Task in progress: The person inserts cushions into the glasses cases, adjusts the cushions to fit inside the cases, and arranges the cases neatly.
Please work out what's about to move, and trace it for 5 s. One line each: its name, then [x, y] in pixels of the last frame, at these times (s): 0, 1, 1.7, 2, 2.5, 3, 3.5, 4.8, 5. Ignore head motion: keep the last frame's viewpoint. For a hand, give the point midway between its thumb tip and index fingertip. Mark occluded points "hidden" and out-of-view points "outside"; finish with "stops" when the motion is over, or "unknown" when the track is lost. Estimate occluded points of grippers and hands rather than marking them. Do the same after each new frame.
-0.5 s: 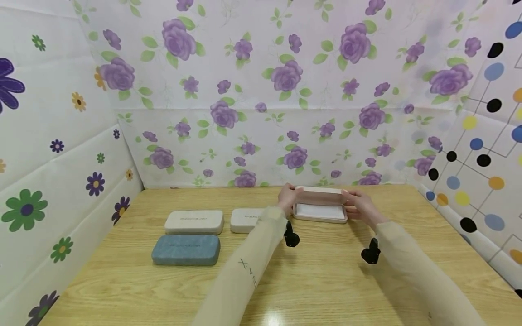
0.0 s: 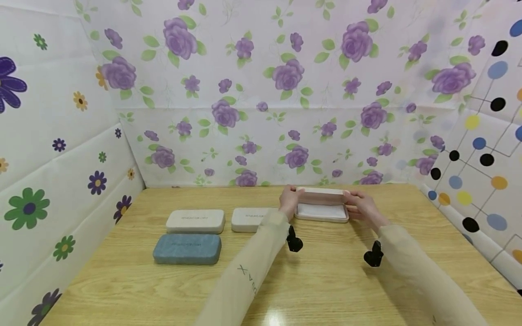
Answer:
white glasses case: [321, 205] [324, 206] [326, 208] [326, 209] [327, 210] [327, 212] [329, 214] [332, 214] [334, 216]
left hand: [297, 188] [297, 191] [300, 195] [301, 195] [302, 195] [304, 198] [306, 200] [308, 210] [310, 213]
right hand: [339, 192] [340, 194] [343, 196] [343, 196] [343, 197] [344, 199] [347, 201] [348, 208] [350, 209]

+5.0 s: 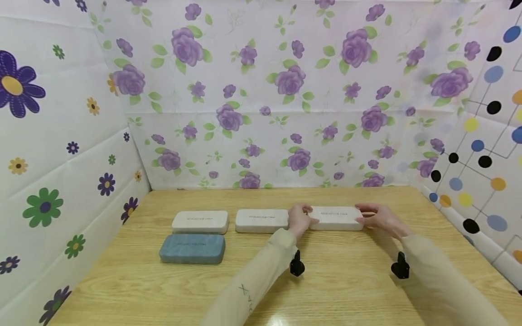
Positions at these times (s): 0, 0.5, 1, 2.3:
white glasses case: [335, 217] [334, 227] [327, 236] [271, 246]
left hand: [312, 214] [309, 221] [301, 232] [248, 242]
right hand: [351, 210] [351, 220] [344, 229] [293, 241]

